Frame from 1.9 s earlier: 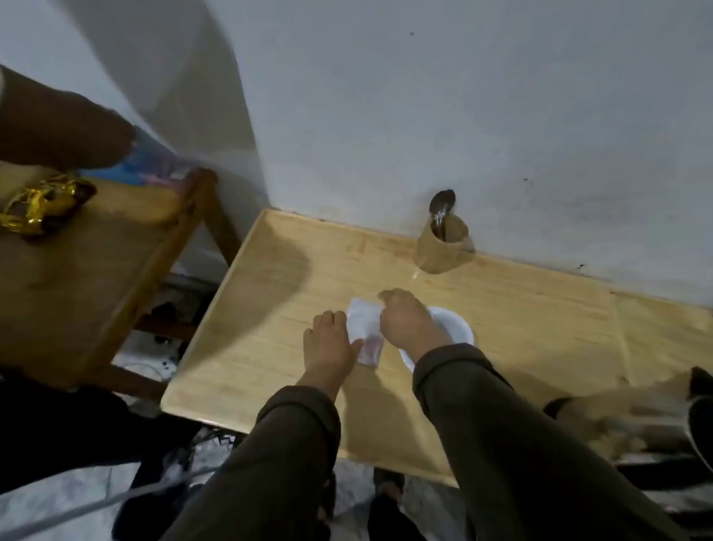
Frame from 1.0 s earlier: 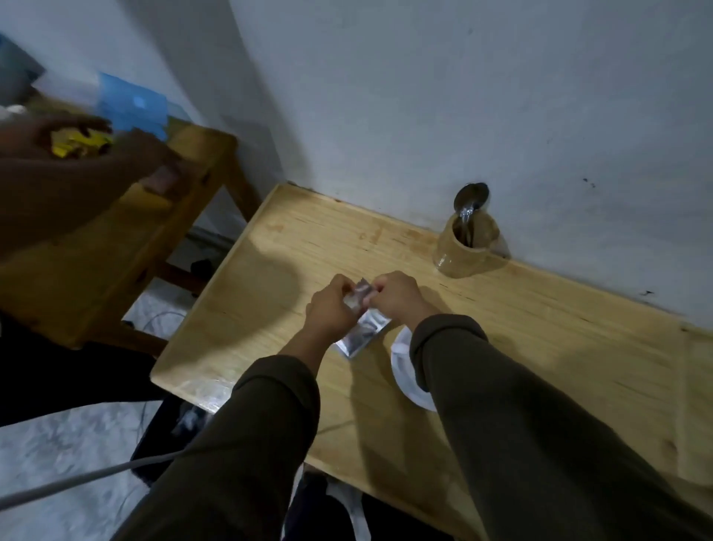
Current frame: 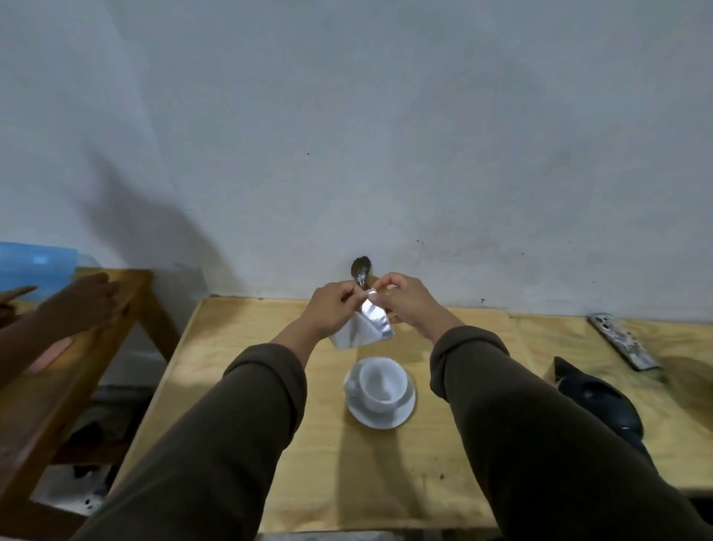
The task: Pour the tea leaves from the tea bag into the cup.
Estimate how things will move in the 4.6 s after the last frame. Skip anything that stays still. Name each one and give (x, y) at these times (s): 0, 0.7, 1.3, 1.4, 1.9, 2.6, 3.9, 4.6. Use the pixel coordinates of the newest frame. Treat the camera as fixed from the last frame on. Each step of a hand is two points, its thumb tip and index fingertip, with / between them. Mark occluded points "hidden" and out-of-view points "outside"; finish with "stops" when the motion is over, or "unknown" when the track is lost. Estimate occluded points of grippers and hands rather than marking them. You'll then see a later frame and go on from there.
silver foil tea sachet: (363, 325) (372, 337) (368, 346) (368, 348) (378, 360) (381, 372) (389, 356) (383, 353)
left hand: (364, 292)/(363, 306) (376, 298)/(382, 310) (367, 312)/(376, 324) (362, 315)/(371, 327) (364, 339)/(376, 353) (374, 354)/(369, 364) (374, 307)/(378, 338) (365, 350)/(363, 351)
right hand: (370, 299)/(374, 294) (381, 303)/(382, 302) (378, 347)/(379, 349) (382, 353)/(382, 353) (406, 360)/(409, 362) (400, 373)/(387, 367) (400, 372)/(411, 377) (412, 361)/(406, 318)

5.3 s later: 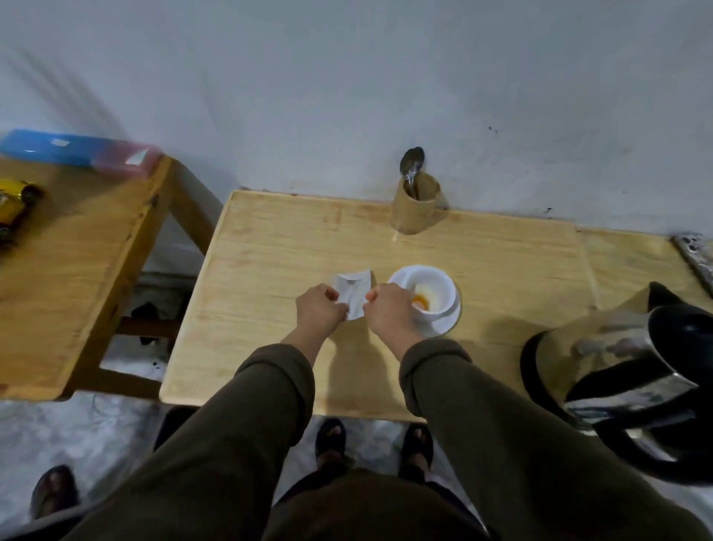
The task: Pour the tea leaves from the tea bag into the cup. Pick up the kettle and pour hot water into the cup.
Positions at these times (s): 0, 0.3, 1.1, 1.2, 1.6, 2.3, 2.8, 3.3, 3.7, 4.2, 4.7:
steel electric kettle with black handle: (635, 370) (635, 370) (635, 370) (635, 370) (633, 374) (606, 359) (547, 351) (541, 359) (539, 361) (540, 366) (544, 370)
left hand: (345, 306)/(335, 297) (345, 315)/(336, 305) (443, 349)/(413, 329) (446, 349)/(421, 332) (451, 356)/(434, 336) (401, 304)/(383, 321) (392, 284)/(387, 303) (394, 284)/(387, 298) (391, 285)/(382, 293) (396, 284)/(389, 294) (396, 285)/(391, 295)
right hand: (374, 302)/(369, 300) (376, 304)/(370, 312) (647, 353)/(639, 337) (692, 383)/(682, 369) (707, 424)/(707, 425) (681, 382)/(696, 386) (595, 340)/(605, 340) (565, 331)/(587, 341) (559, 331)/(584, 341) (557, 331)/(586, 343) (559, 331)/(605, 353)

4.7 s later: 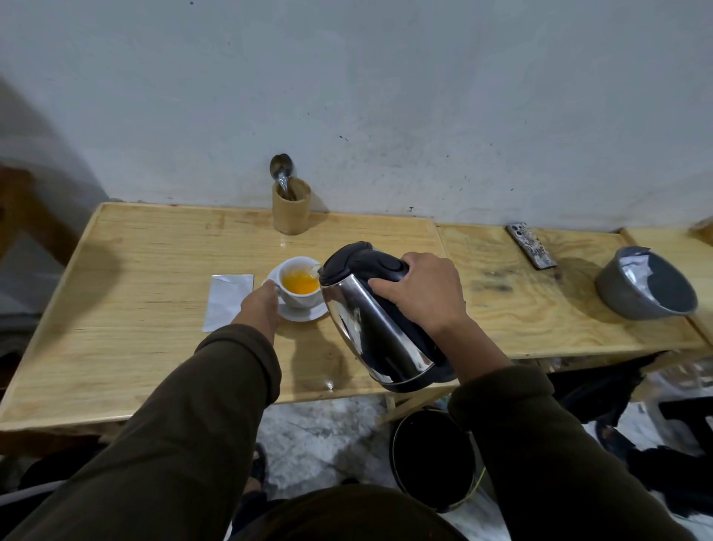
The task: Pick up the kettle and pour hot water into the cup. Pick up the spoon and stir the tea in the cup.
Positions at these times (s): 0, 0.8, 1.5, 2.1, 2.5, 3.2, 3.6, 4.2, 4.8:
steel electric kettle with black handle: (379, 318) (381, 316) (465, 313) (474, 314) (467, 320) (454, 313) stops
left hand: (276, 278)/(277, 291) (270, 277)/(272, 298) (303, 312)/(298, 318) (317, 310)/(295, 309) (323, 319)/(292, 310) (302, 314)/(298, 319) (269, 282)/(270, 300) (273, 282)/(278, 296) (272, 287)/(276, 303)
right hand: (374, 278)/(400, 286) (382, 277)/(402, 288) (494, 298)/(506, 311) (505, 311)/(511, 325) (495, 334)/(505, 354) (466, 315)/(497, 294) (336, 254)/(341, 244) (298, 192)/(309, 192) (288, 184)/(298, 186)

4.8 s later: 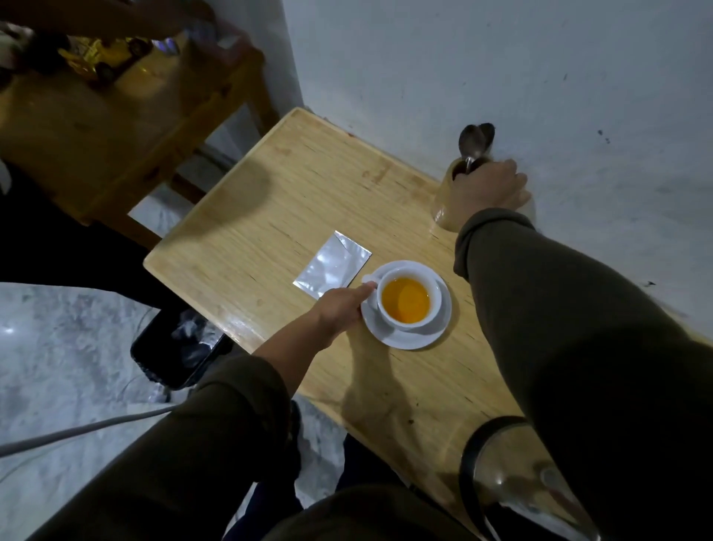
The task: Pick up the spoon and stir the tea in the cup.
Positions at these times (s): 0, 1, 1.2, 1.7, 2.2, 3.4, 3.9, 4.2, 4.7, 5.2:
metal spoon: (469, 164) (419, 282) (402, 331) (405, 307) (403, 305) (405, 298) (408, 298) (420, 301) stops
right hand: (471, 169)/(484, 177) (431, 287)/(428, 284) (411, 322)/(400, 322) (422, 301)/(416, 308) (404, 297)/(403, 299) (417, 290)/(411, 293) (419, 293)/(414, 291) (433, 293)/(430, 291) (436, 289)/(432, 290) (434, 285)/(433, 290)

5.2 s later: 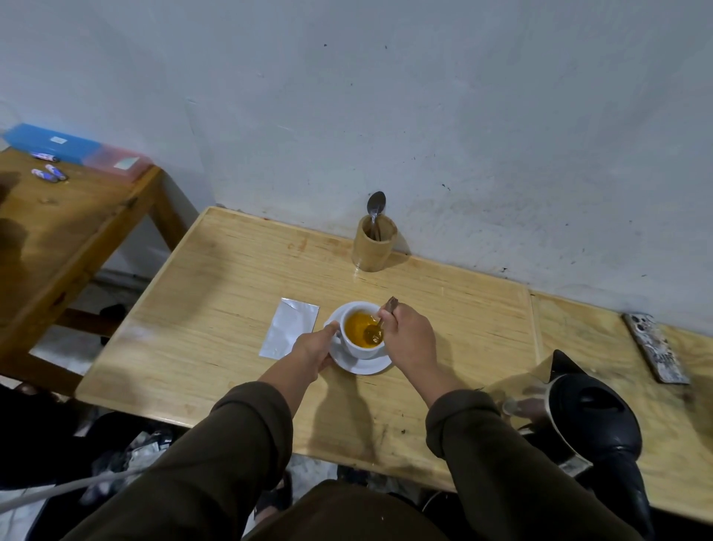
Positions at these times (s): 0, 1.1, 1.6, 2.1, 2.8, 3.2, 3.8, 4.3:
metal spoon: (381, 319) (383, 317) (379, 318) (368, 324) (384, 370) (382, 387) (417, 363) (417, 367)
left hand: (339, 323)/(333, 337) (339, 323)/(335, 337) (339, 324)/(336, 338) (340, 323)/(338, 338) (340, 323)/(335, 341) (330, 347)/(332, 347) (339, 355)/(329, 328) (342, 355)/(325, 328)
right hand: (386, 306)/(385, 313) (387, 307)/(383, 310) (382, 307)/(381, 311) (365, 320)/(363, 327) (386, 368)/(375, 364) (372, 402)/(383, 392) (409, 378)/(409, 377) (416, 376)/(414, 380)

